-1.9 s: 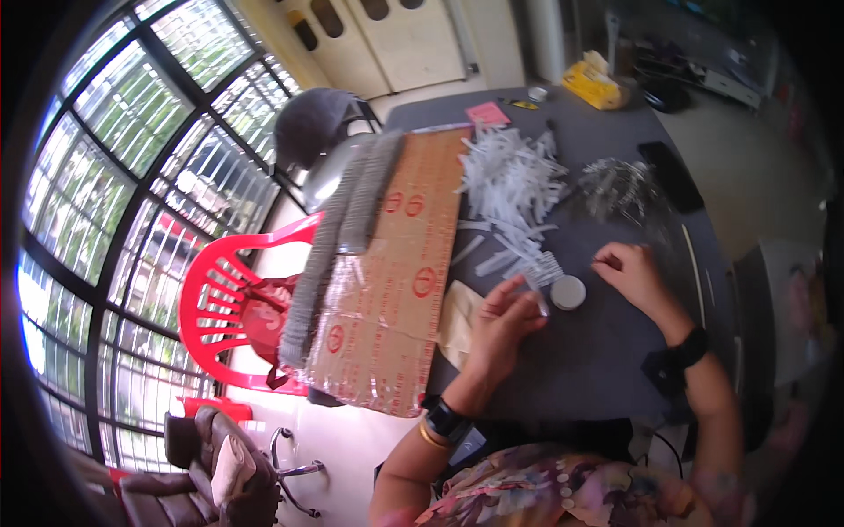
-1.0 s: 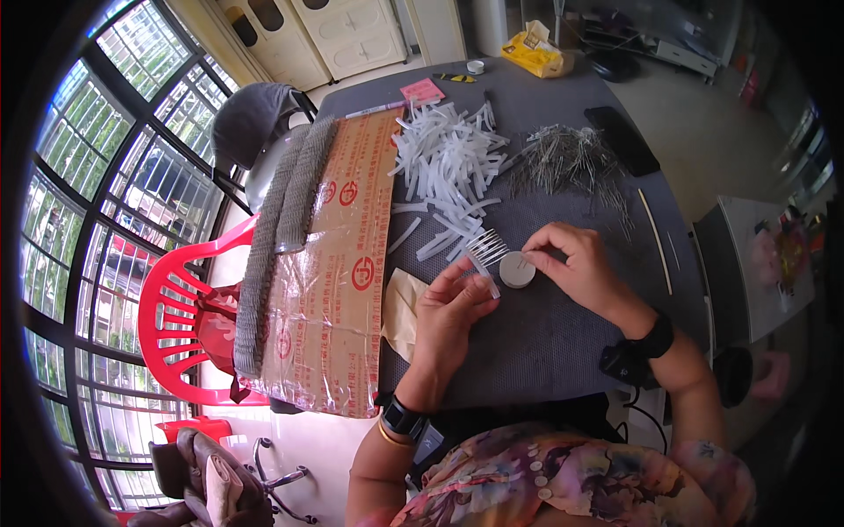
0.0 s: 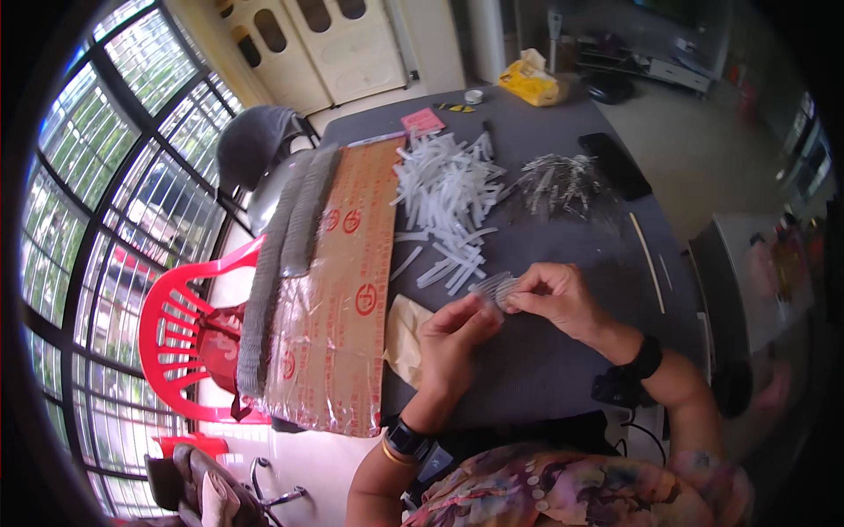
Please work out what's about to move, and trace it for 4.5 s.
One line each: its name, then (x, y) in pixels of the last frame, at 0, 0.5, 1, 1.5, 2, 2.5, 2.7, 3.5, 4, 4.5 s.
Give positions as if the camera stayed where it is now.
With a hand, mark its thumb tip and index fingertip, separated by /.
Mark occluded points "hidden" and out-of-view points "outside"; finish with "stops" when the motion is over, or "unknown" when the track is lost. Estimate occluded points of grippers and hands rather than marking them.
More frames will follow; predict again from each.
white plastic comb strip with metal pins: (492, 294) (484, 291) (469, 298) (477, 286) (480, 285) (485, 286) (485, 286) (490, 288) (489, 284) (486, 294)
left hand: (485, 311)/(479, 293) (480, 307)/(472, 288) (465, 313)/(455, 292) (472, 303)/(465, 278) (476, 304)/(466, 278) (482, 305)/(475, 284) (482, 304)/(476, 284) (485, 306)/(482, 286) (485, 305)/(481, 284) (486, 310)/(483, 300)
right hand: (516, 290)/(518, 292) (578, 239)/(584, 231) (544, 259)/(548, 258) (536, 260)/(537, 263) (538, 252)/(538, 249) (522, 284)/(521, 277) (523, 277)/(524, 271) (513, 292)/(518, 290) (512, 292)/(515, 290) (513, 301)/(516, 291)

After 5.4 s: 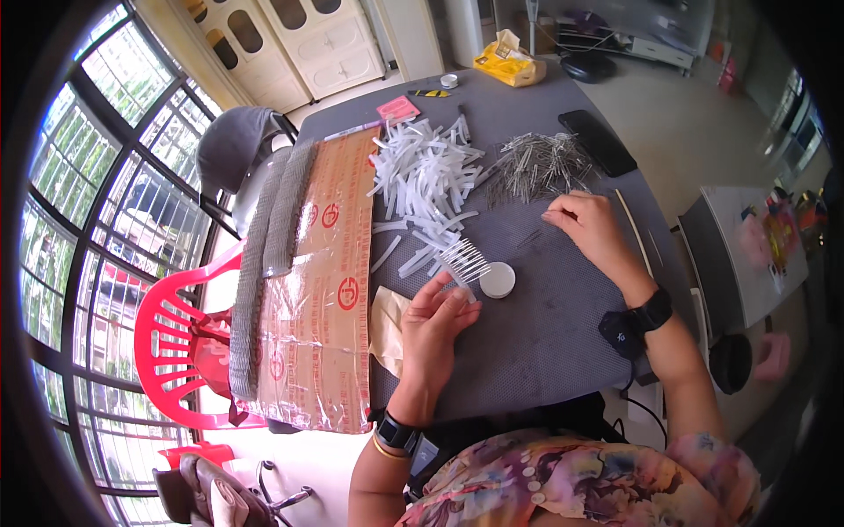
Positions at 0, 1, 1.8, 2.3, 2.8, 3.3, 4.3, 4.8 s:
left hand: (459, 292)/(449, 271) (467, 295)/(463, 274) (469, 295)/(464, 281) (462, 292)/(454, 276) (459, 291)/(451, 277) (461, 293)/(453, 278) stops
right hand: (542, 219)/(547, 218) (499, 279)/(503, 276) (513, 264)/(511, 242) (531, 233)/(538, 224) (528, 252)/(529, 244) (502, 268)/(508, 260) (495, 283)/(503, 282) (582, 212)/(593, 195)

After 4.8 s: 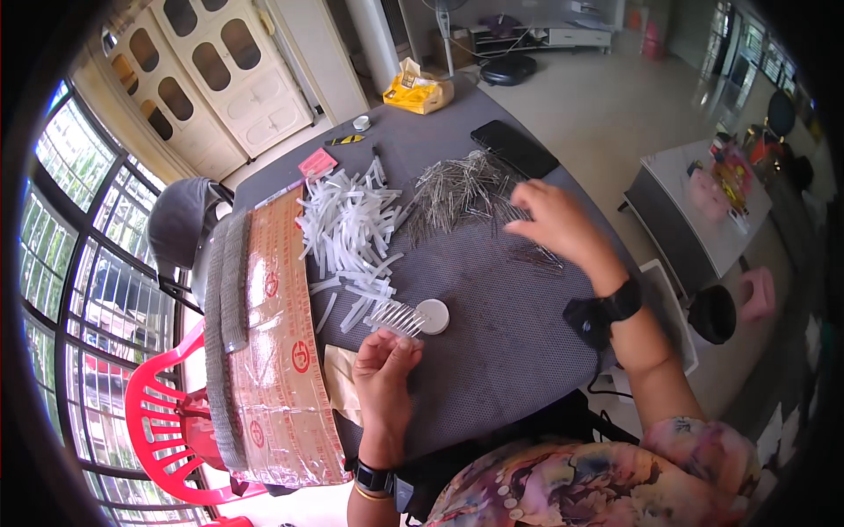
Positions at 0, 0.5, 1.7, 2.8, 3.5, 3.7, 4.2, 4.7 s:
thin metal pin: hidden hidden hidden (432, 310) (429, 302) (430, 314) (420, 327) hidden
right hand: (505, 227)/(514, 206) (489, 236)/(491, 232) (455, 259)/(458, 258) (434, 297)/(439, 296) (436, 302)/(442, 295) (434, 304)/(441, 300) (429, 321)/(436, 317) (427, 327)/(441, 323)

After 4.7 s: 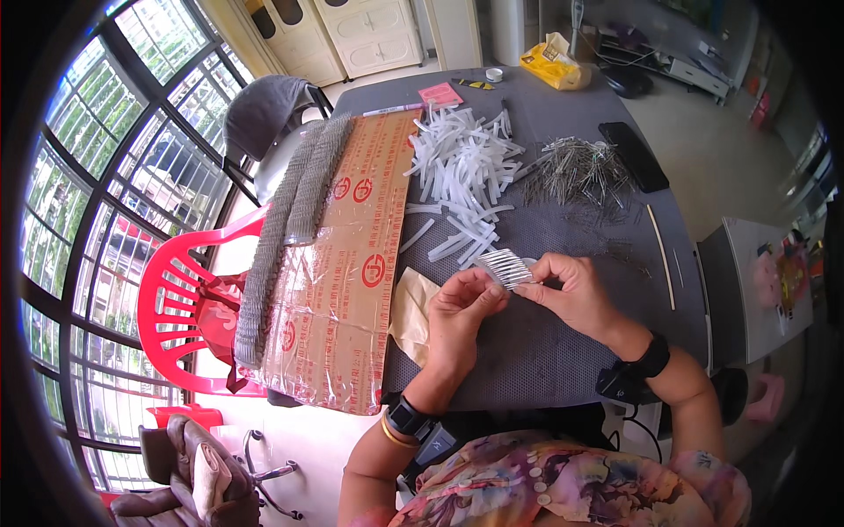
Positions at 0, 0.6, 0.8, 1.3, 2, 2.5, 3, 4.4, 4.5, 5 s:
white plastic comb strip with metal pins: (501, 271) (550, 281) (509, 275) (407, 261) (299, 245) stops
left hand: (497, 286)/(490, 271) (544, 290)/(551, 279) (518, 293)/(525, 286) (286, 248)/(289, 245) (295, 247)/(296, 233) (415, 215)/(420, 209) (437, 212)/(435, 209) (501, 298)/(504, 278) stops
right hand: (522, 284)/(535, 285) (585, 285)/(555, 201) (589, 291)/(545, 207) (569, 246)/(558, 198) (565, 240)/(560, 203) (634, 247)/(640, 229) (611, 221)/(610, 209) (574, 226)/(574, 222) (574, 220)/(573, 215) (558, 254)/(562, 249)

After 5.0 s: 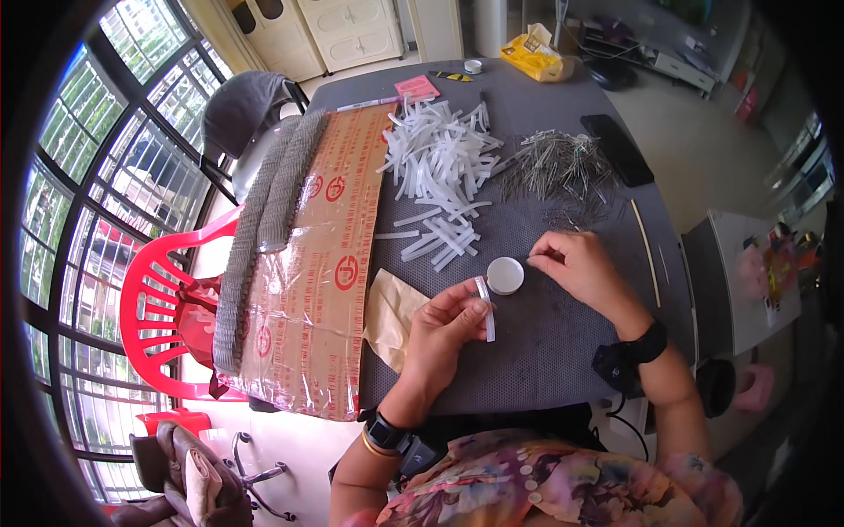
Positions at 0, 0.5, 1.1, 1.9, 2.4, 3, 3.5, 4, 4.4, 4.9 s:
white plastic strip: (485, 307) (488, 310) (490, 310) (492, 307) (491, 305) (494, 309) (461, 289) (478, 300) stops
thin metal pin: (527, 260) (517, 263) (504, 268) (496, 279) (496, 279) (497, 285) (463, 257) (491, 272) (490, 262) (488, 265)
left hand: (479, 301)/(482, 277) (482, 303)/(486, 282) (483, 302)/(489, 283) (486, 301)/(487, 276) (484, 300)/(484, 272) (488, 304)/(485, 276) (456, 282)/(452, 254) (476, 294)/(473, 266) stops
right hand: (537, 252)/(542, 247) (532, 243)/(533, 240) (513, 267)/(520, 260) (505, 275)/(510, 271) (506, 274)/(510, 272) (507, 282)/(511, 280) (573, 222)/(579, 211) (587, 198)/(587, 192) (554, 243)/(544, 217) (541, 228)/(540, 213)

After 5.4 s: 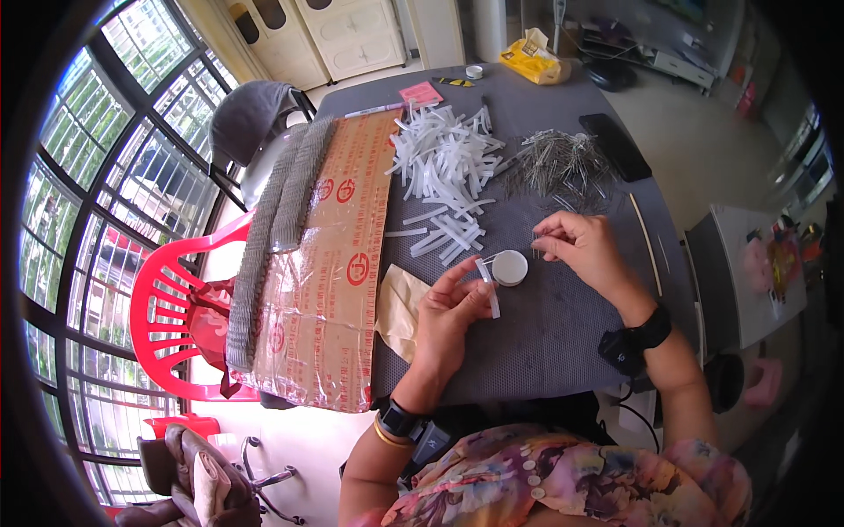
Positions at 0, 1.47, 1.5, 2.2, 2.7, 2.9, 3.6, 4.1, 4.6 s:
right hand: (540, 240)/(539, 235) (509, 269)/(512, 266) (508, 269)/(512, 266) (536, 243)/(535, 223) (546, 246)/(545, 241) (547, 250)/(543, 247) (519, 255)/(524, 249) (522, 259)/(523, 257) (512, 264)/(517, 264)

